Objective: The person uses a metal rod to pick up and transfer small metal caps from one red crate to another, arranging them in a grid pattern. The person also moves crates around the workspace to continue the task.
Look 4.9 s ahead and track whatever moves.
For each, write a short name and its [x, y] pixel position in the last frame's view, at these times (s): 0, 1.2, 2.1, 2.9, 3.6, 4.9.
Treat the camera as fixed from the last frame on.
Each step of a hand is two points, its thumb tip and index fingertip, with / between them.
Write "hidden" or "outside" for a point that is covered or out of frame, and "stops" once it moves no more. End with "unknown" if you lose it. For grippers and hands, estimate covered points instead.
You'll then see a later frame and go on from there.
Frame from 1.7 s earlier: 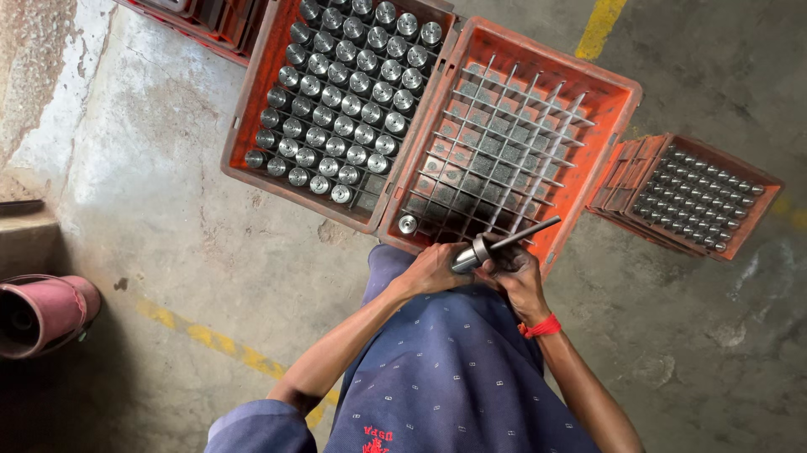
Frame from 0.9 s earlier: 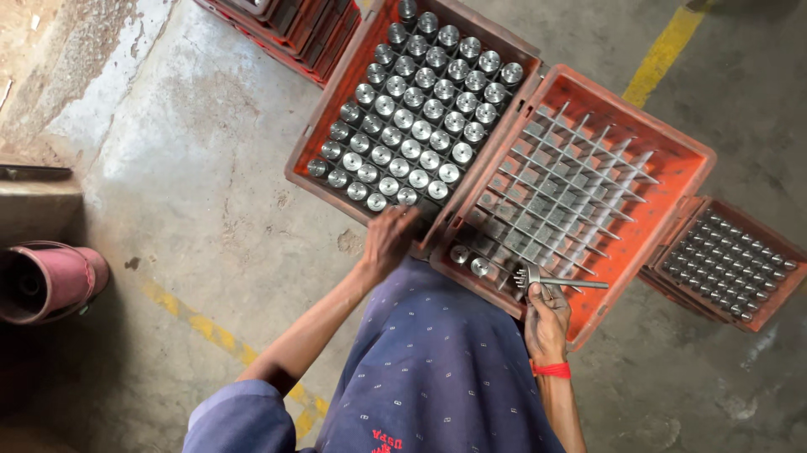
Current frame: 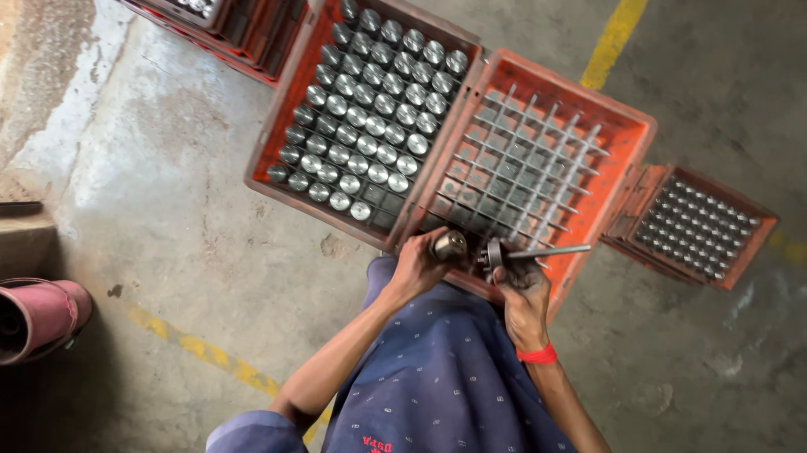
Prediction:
metal pin gauge with rod handle: [522, 254] [550, 279] [519, 259] [540, 282] [549, 281] [523, 276]
steel cylindrical cap: [449, 245] [465, 261] stops
steel cylindrical cap: [361, 210] hidden [435, 242] [502, 291] [486, 270] [486, 270]
steel cylindrical cap: [377, 172] [377, 172] [377, 172] [377, 172] [377, 172] [482, 283]
left hand: [460, 259]/[454, 233] [385, 228]/[393, 220] [445, 251]/[446, 227] [508, 313]/[503, 285] [409, 228]/[413, 220] [488, 299]/[491, 274]
right hand: [497, 270]/[505, 247] [526, 287]/[534, 267] [494, 274]/[501, 253] [520, 301]/[521, 275] [526, 290]/[536, 269] [498, 294]/[506, 265]

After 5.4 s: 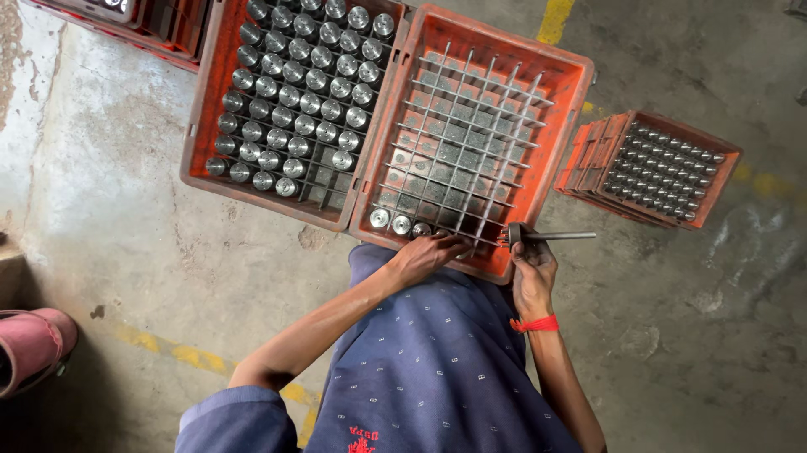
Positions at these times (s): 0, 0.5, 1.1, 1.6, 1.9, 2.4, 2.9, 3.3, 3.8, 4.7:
metal pin gauge with rod handle: [537, 235] [509, 231] [470, 216] [487, 227] [488, 232] [561, 232] [526, 232] [510, 229] [507, 229] [505, 234]
steel cylindrical cap: [443, 237] [468, 246] stops
steel cylindrical cap: [342, 160] [342, 160] [387, 203] [440, 238] [451, 247] [487, 257] [495, 251] hidden hidden hidden
left hand: [446, 254]/[470, 244] [352, 178]/[345, 148] [407, 208]/[402, 194] [440, 250]/[445, 229] [459, 265]/[458, 237] [476, 257]/[501, 247] [323, 158]/[298, 132] [323, 160]/[299, 134] [319, 158]/[296, 133] [313, 154]/[288, 133]
right hand: [514, 251]/[522, 227] [487, 244]/[493, 223] [448, 237]/[454, 209] [463, 242]/[470, 219] [469, 255]/[472, 225] [539, 238]/[544, 219] [506, 242]/[511, 224] [490, 244]/[496, 221] [486, 246]/[492, 223] [479, 247]/[487, 225]

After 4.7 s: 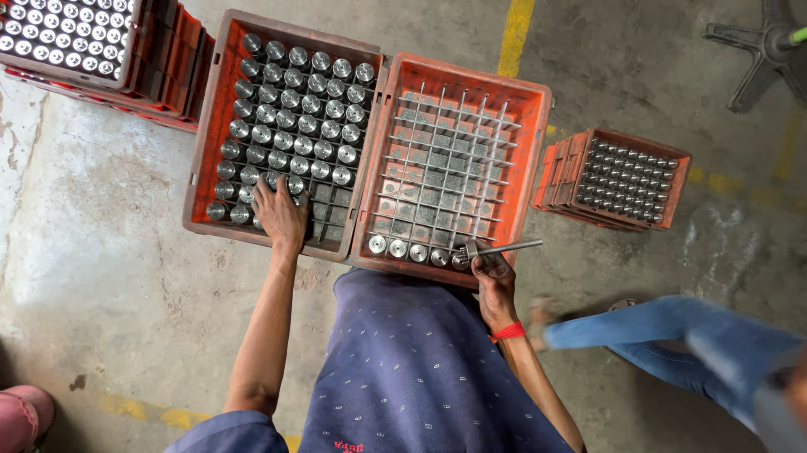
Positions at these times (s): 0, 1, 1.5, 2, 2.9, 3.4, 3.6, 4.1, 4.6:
metal pin gauge with rod handle: [494, 249] [508, 243] [502, 262] [517, 240] [486, 247] [493, 236] [490, 247] [482, 244] [503, 235]
steel cylindrical cap: [295, 185] [458, 261] [471, 292] [383, 224] stops
steel cylindrical cap: [291, 205] [291, 205] [291, 205] [291, 205] [285, 200] [449, 255] [454, 265] [447, 265] [406, 231]
left hand: [305, 192]/[280, 175] [465, 274]/[463, 253] [484, 309]/[478, 281] [379, 241]/[387, 216] [297, 213]/[280, 191] [460, 268]/[453, 248] [461, 280]/[458, 254] [461, 285]/[453, 255] [388, 251]/[399, 226]
right hand: [471, 264]/[476, 243] [486, 262]/[491, 235] [491, 289]/[485, 263] [502, 265]/[501, 233] [468, 270]/[472, 240] [472, 255]/[477, 231] [472, 268]/[474, 243] [468, 263]/[467, 244] [483, 252]/[488, 231]

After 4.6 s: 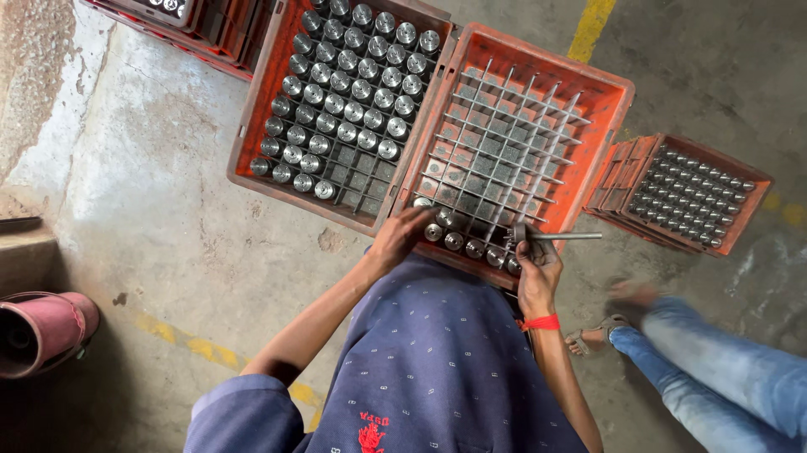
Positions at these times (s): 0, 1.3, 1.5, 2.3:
left hand: [421, 231]/[436, 208] [342, 172]/[337, 174] [342, 172]/[336, 173] [325, 197]/[305, 183]

